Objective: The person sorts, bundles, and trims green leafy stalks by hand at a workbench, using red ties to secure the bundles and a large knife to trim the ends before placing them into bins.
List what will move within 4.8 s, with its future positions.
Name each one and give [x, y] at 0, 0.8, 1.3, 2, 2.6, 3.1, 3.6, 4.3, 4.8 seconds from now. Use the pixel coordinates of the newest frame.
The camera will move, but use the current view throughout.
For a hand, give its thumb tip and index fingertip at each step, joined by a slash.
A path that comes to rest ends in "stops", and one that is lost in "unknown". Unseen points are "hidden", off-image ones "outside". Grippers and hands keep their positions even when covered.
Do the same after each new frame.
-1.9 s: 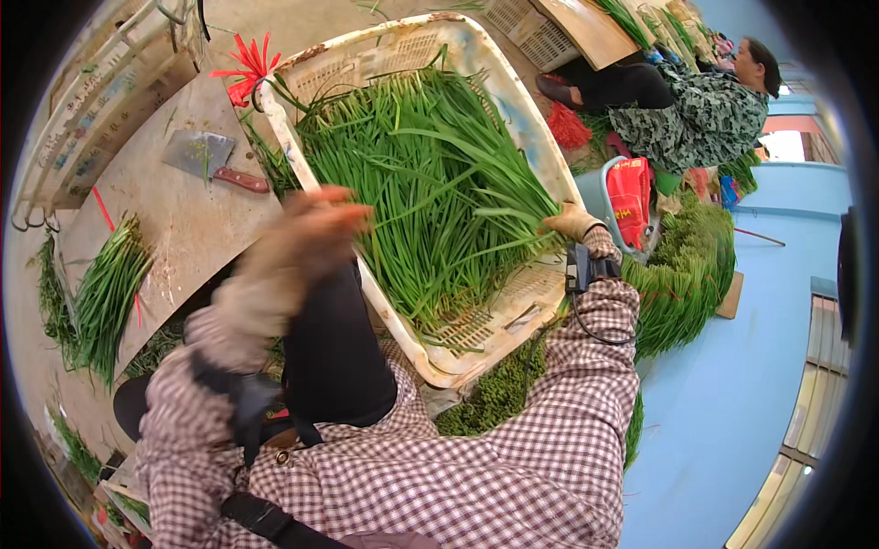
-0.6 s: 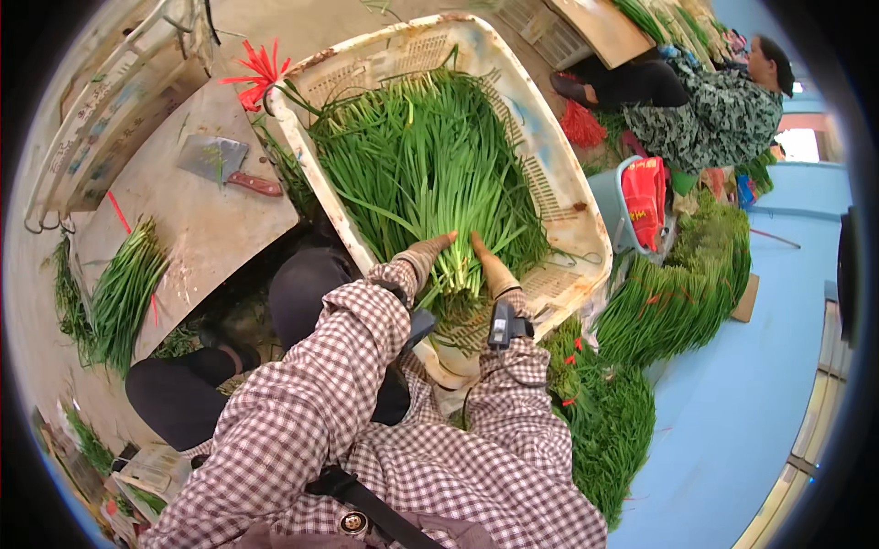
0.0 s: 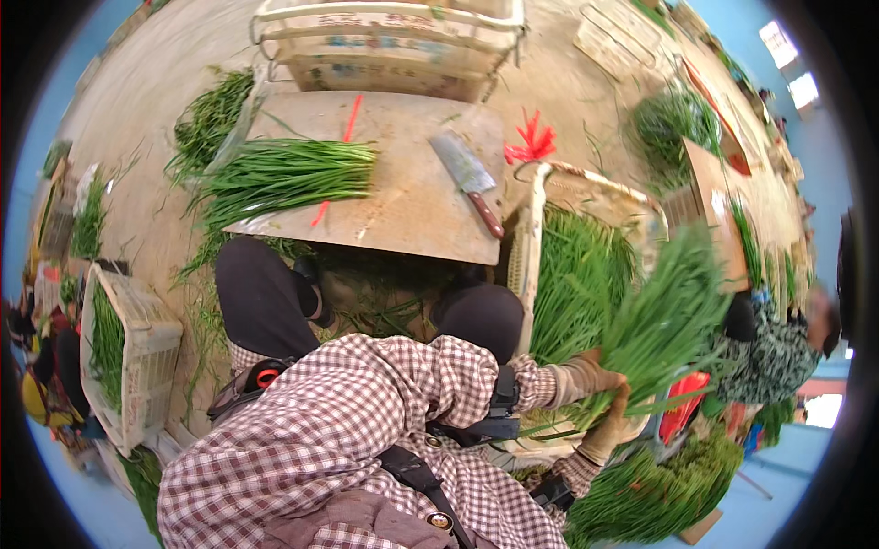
bunch of green chives: [652, 329] [448, 186] [459, 189] [437, 160] [435, 134] [413, 113] [254, 201] [158, 204] [141, 182]
left hand: [626, 382]/[608, 354] [436, 234]/[420, 236] [452, 204]/[416, 193] [431, 197]/[433, 186] [449, 197]/[458, 143] [440, 128]/[426, 83] [228, 176]/[237, 161] [104, 152]/[120, 147] [68, 130]/[84, 124]
right hand: [630, 387]/[638, 378] [441, 253]/[460, 247] [471, 206]/[494, 223] [410, 220]/[435, 196] [433, 185]/[451, 146] [422, 217]/[467, 160] [503, 228]/[484, 217] [342, 268]/[357, 225] [398, 310]/[401, 282]

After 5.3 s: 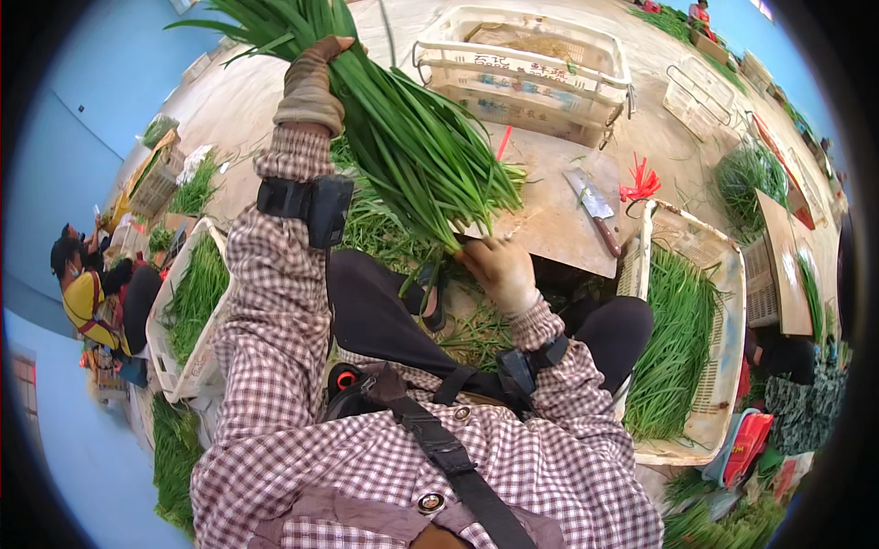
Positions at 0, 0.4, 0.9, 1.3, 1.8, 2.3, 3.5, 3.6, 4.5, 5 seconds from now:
bunch of green chives: [385, 117] [392, 114] [383, 108] [364, 132] [371, 151] [342, 183] [304, 291] [301, 296] [309, 299] [321, 292]
left hand: [342, 37]/[353, 43] [315, 37]/[322, 46] [292, 47]/[304, 48] [287, 74]/[294, 75] [313, 85]/[325, 90] [266, 163]/[268, 146] [173, 280]/[167, 280] [171, 285]/[167, 288] [195, 303]/[177, 291] [205, 269]/[198, 273]
right hand: [462, 256]/[472, 254] [447, 234]/[463, 204] [525, 286]/[525, 279] [476, 218]/[481, 196] [509, 229]/[519, 222] [532, 339]/[524, 324] [500, 328]/[515, 314] [489, 298]/[501, 277] [511, 289]/[512, 289] [445, 305]/[447, 294]

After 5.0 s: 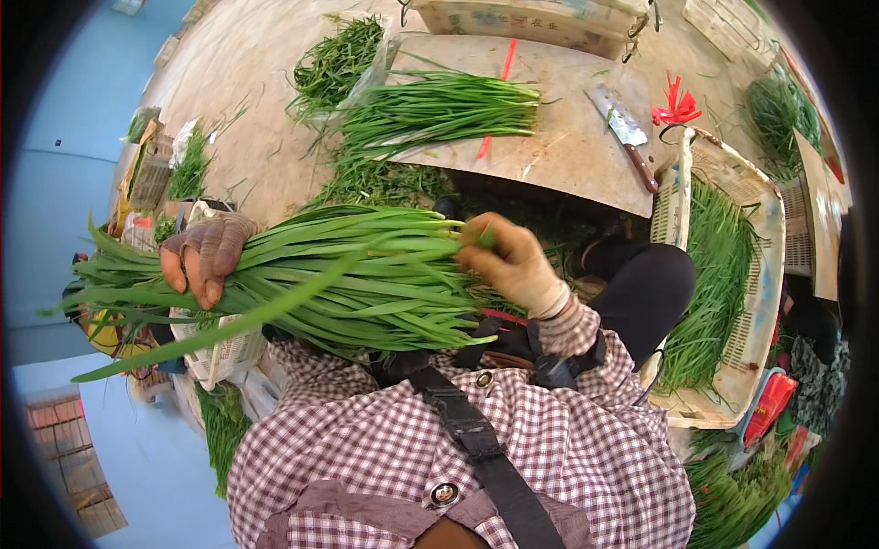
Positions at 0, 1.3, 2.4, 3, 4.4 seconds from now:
bunch of green chives: [316, 274] [314, 254] [343, 215] [368, 256] [335, 253]
left hand: [187, 286]/[183, 291] [176, 255]/[183, 260] [268, 245]/[283, 230] [293, 264]/[302, 253] [268, 268]/[280, 256]
right hand: [461, 262]/[463, 248] [475, 245]/[472, 245] [481, 192]/[482, 185] [413, 234]/[401, 205] [399, 256]/[409, 239]

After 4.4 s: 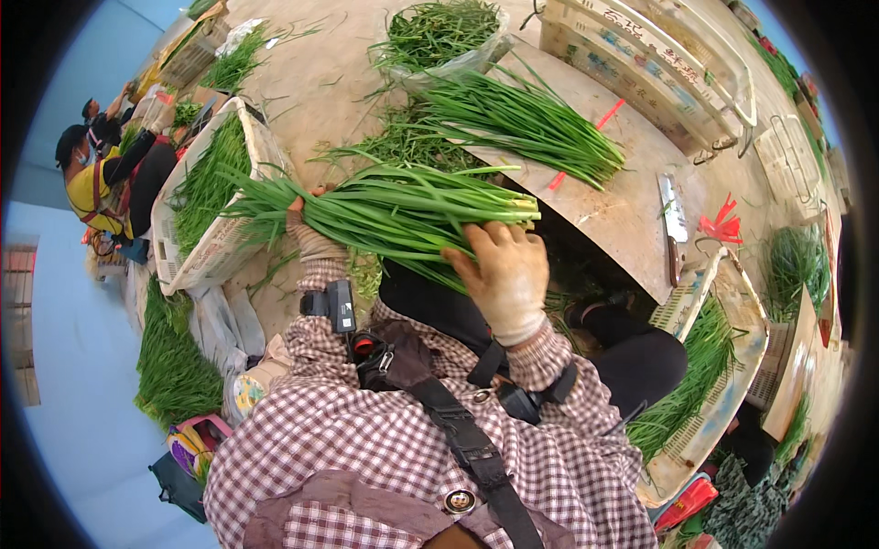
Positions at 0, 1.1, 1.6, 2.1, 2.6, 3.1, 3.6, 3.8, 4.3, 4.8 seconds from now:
bunch of green chives: [385, 217] [364, 243] [367, 251] [374, 249] [369, 238] [378, 233] [385, 247] [385, 244] [392, 236] [404, 231]
left hand: [297, 200]/[315, 192] [309, 219]/[329, 209] [307, 216]/[326, 207] [303, 213]/[320, 205] [302, 216]/[318, 208] [309, 217]/[324, 211] [309, 216]/[321, 210] [300, 215]/[313, 209] [300, 202]/[317, 197] [301, 186]/[317, 186]
right hand: [459, 250]/[476, 239] [472, 214]/[465, 211] [455, 249]/[460, 226] [527, 269]/[523, 267] [580, 306]/[584, 290] [468, 256]/[470, 231] [462, 304]/[468, 283] [468, 283]/[475, 264] [474, 246]/[473, 237] [472, 266]/[464, 245]

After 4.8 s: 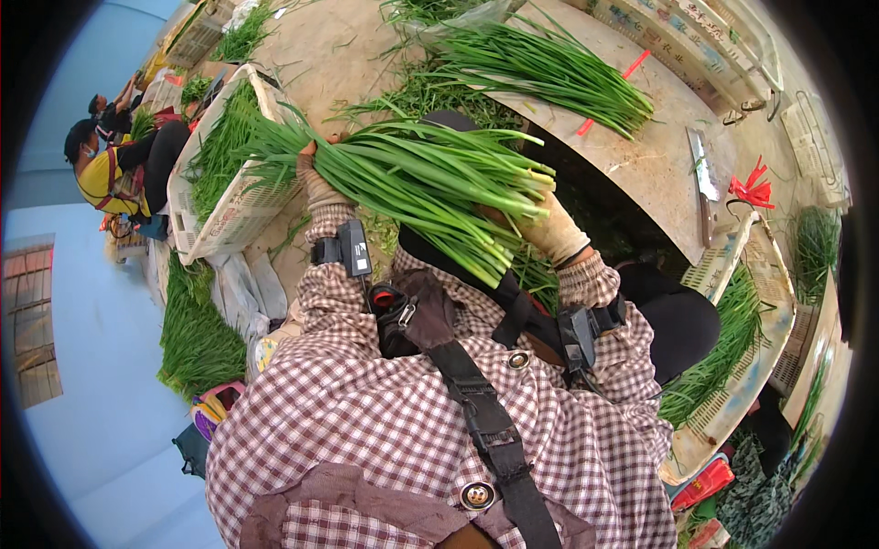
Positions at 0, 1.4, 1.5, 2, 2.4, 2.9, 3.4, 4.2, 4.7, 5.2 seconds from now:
bunch of green chives: [419, 181] [390, 169] [395, 170] [373, 174] [449, 88] [776, 194] [594, 72] [569, 70] stops
left hand: [309, 144]/[326, 142] [291, 148]/[307, 144] [292, 146]/[310, 141] [248, 157]/[259, 146] [434, 49]/[452, 20] [807, 243]/[822, 190] [490, 38]/[486, 22] [565, 81]/[591, 32] [553, 115]/[599, 75] [558, 106]/[600, 79]
right hand: [493, 216]/[484, 194] [503, 185]/[510, 178] [511, 182]/[516, 177] [622, 245]/[643, 218] [530, 248]/[537, 94] [727, 207]/[737, 172] [537, 43]/[537, 44] [492, 60]/[495, 52] [471, 75]/[474, 56] [660, 116]/[634, 111]

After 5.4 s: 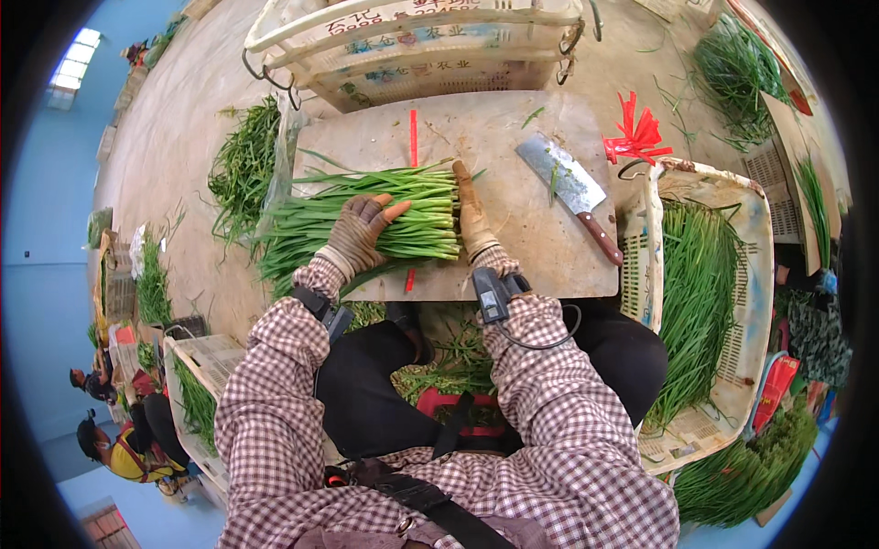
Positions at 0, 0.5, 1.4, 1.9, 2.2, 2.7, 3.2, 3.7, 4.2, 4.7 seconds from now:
bunch of green chives: [364, 217] [361, 218] [369, 213] [357, 224] [352, 225] [364, 229] [361, 229] [354, 223] [358, 234] [360, 235]
red tie strip: [413, 139] [413, 139] [413, 139] [413, 139] [422, 136] [443, 164] [431, 184] [439, 215] [439, 194] [436, 187]
left hand: [387, 255]/[404, 202] [393, 243]/[405, 178] [399, 243]/[415, 183] [394, 238]/[408, 183] [407, 228]/[417, 181] [431, 252]/[442, 194] [422, 260]/[439, 192] [434, 259]/[444, 193] [444, 242]/[445, 200] [443, 251]/[441, 205]
right hand: [463, 170]/[444, 178] [497, 205]/[491, 203] [419, 234]/[425, 228] [429, 257]/[431, 263] [416, 170]/[425, 163] [450, 193]/[448, 189] [433, 301]/[427, 287] [439, 224]/[438, 233] [439, 161]/[445, 152] [435, 163]/[440, 159]

